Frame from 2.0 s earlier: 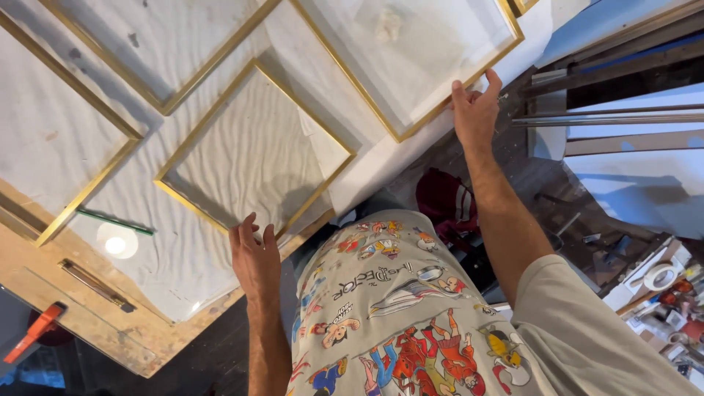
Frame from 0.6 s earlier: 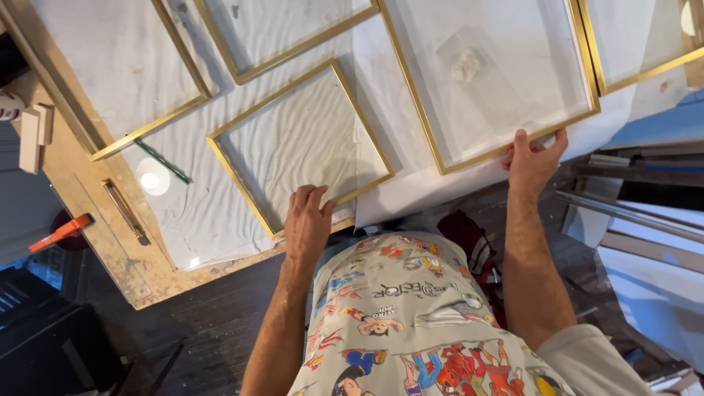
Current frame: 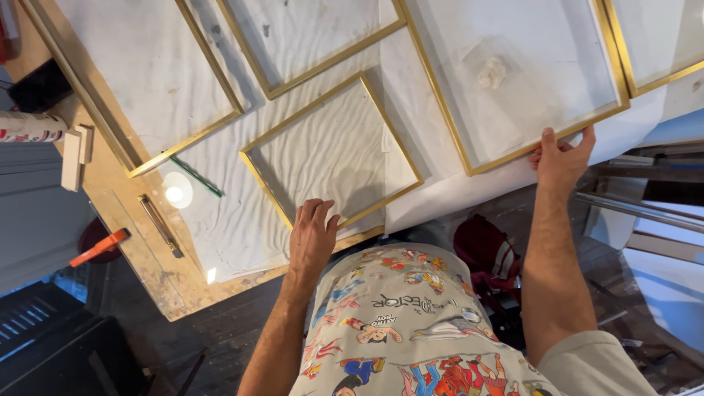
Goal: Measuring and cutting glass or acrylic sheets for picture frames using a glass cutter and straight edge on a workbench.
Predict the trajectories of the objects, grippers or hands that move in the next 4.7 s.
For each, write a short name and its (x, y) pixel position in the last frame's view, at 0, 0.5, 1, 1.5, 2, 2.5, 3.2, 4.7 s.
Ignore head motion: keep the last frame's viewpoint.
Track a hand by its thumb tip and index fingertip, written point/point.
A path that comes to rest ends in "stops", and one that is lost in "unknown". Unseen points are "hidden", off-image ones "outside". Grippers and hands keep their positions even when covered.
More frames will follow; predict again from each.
left hand: (336, 216)/(331, 203) (361, 188)/(357, 174) (451, 19)/outside outside outside outside outside outside
right hand: (549, 129)/(584, 123) (556, 127)/(590, 120) (560, 120)/(595, 117) (567, 128)/(598, 122) (565, 127)/(598, 122) (566, 123)/(598, 118) (569, 122)/(600, 115) (561, 115)/(592, 110)

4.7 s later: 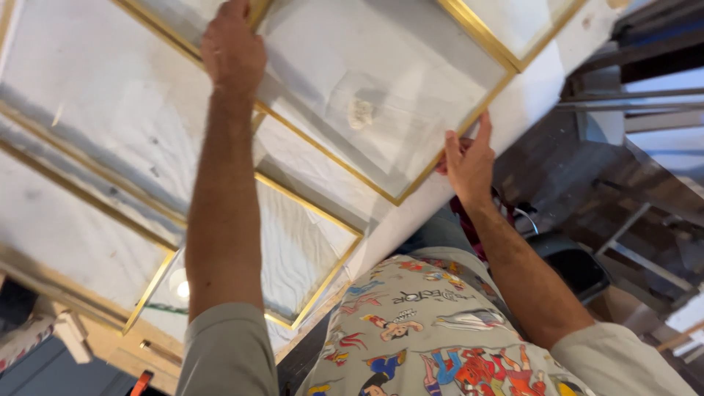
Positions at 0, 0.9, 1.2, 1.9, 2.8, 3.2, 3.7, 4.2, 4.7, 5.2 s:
small gold picture frame: (284, 244) (284, 244) (284, 244) (274, 245) (290, 221) (290, 233) (291, 218) (300, 216) stops
large gold picture frame: (376, 77) (379, 81) (379, 75) (396, 93) stops
green pencil: (167, 309) (167, 309) (167, 309) (167, 309) (167, 309) (167, 309) (167, 309) (167, 309) (161, 324) (156, 366)
slim metal cutter: (163, 353) (163, 353) (163, 353) (163, 353) (163, 353) (163, 353) (163, 353) (166, 354) (198, 370) (215, 380)
left hand: (247, 36)/(249, 12) (244, 32)/(249, 27) unknown
right hand: (450, 133)/(480, 109) (451, 133)/(481, 109) (457, 133)/(484, 110) (337, 223)/(327, 205) (358, 205)/(348, 182) (383, 198)/(380, 173) (377, 203)/(369, 183) (262, 319)/(257, 315) (184, 328)/(175, 319) (169, 336)/(156, 333)

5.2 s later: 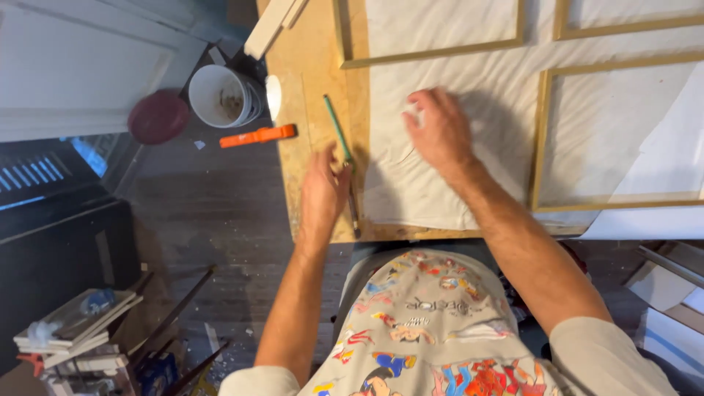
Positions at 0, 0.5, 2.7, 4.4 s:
medium gold picture frame: (429, 17) outside outside outside
left hand: (349, 165)/(334, 146) outside (339, 32)/(331, 7) (339, 32)/(326, 12)
right hand: (407, 116)/(410, 100) (500, 11)/outside outside outside

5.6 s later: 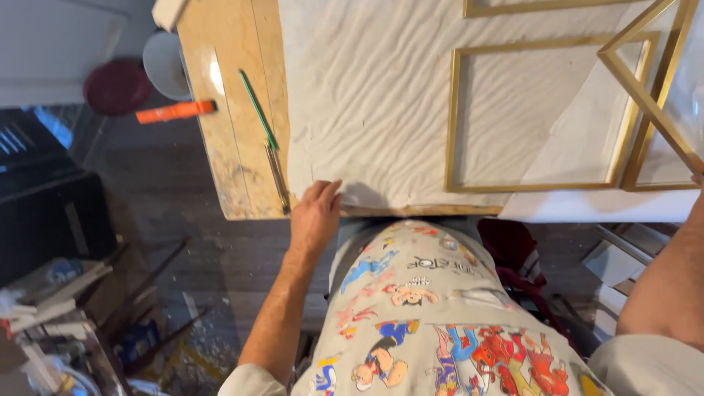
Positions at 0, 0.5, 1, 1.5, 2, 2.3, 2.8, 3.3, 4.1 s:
medium gold picture frame: hidden (680, 82) (648, 130) (648, 130) (648, 130) (648, 130) hidden hidden hidden
left hand: (341, 197)/(340, 183) (367, 228)/(367, 227) (354, 234)/(353, 234) (344, 231)/(346, 224) (322, 263)/(312, 248) (326, 292)/(327, 293) (268, 313)/(269, 309) (152, 347)/(153, 341) outside

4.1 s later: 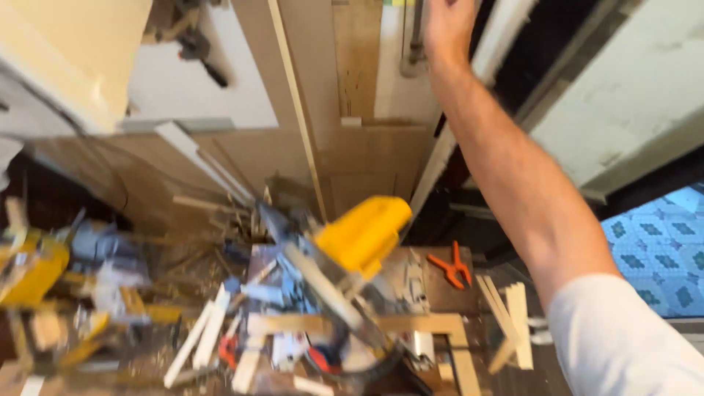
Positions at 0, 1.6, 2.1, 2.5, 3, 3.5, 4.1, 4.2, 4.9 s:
long black and clear straight edge: (416, 33) outside outside outside hidden hidden hidden hidden outside

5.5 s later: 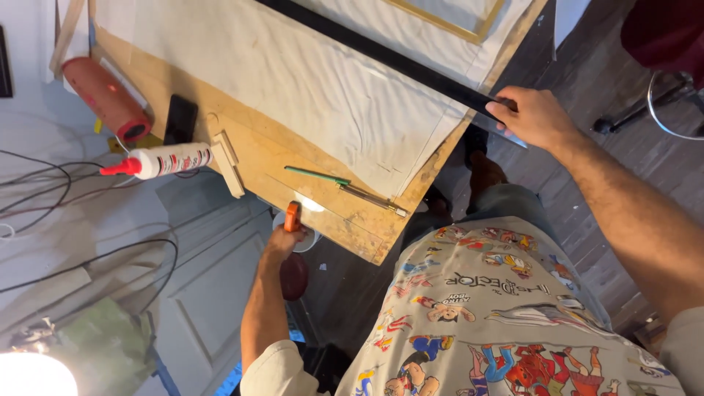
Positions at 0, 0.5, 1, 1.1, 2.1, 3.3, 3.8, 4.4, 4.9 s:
long black and clear straight edge: (380, 57) (384, 47) (409, 47) (409, 47) (378, 31) (386, 28) (389, 23) stops
orange spring clamp: (293, 217) (266, 270) (445, 162) (479, 152) (567, 123) stops
left hand: (309, 237)/(306, 234) (283, 282)/(282, 287) (476, 213)/(447, 162) (494, 212)/(469, 156) (368, 55)/(327, 35) stops
right hand: (491, 110)/(492, 107) (492, 95)/(494, 95) (441, 200)/(440, 178) (446, 188)/(443, 153) (559, 131)/(544, 130) (558, 129)/(538, 131) (556, 132)/(538, 131) (554, 136)/(535, 132) (558, 130)/(538, 130)

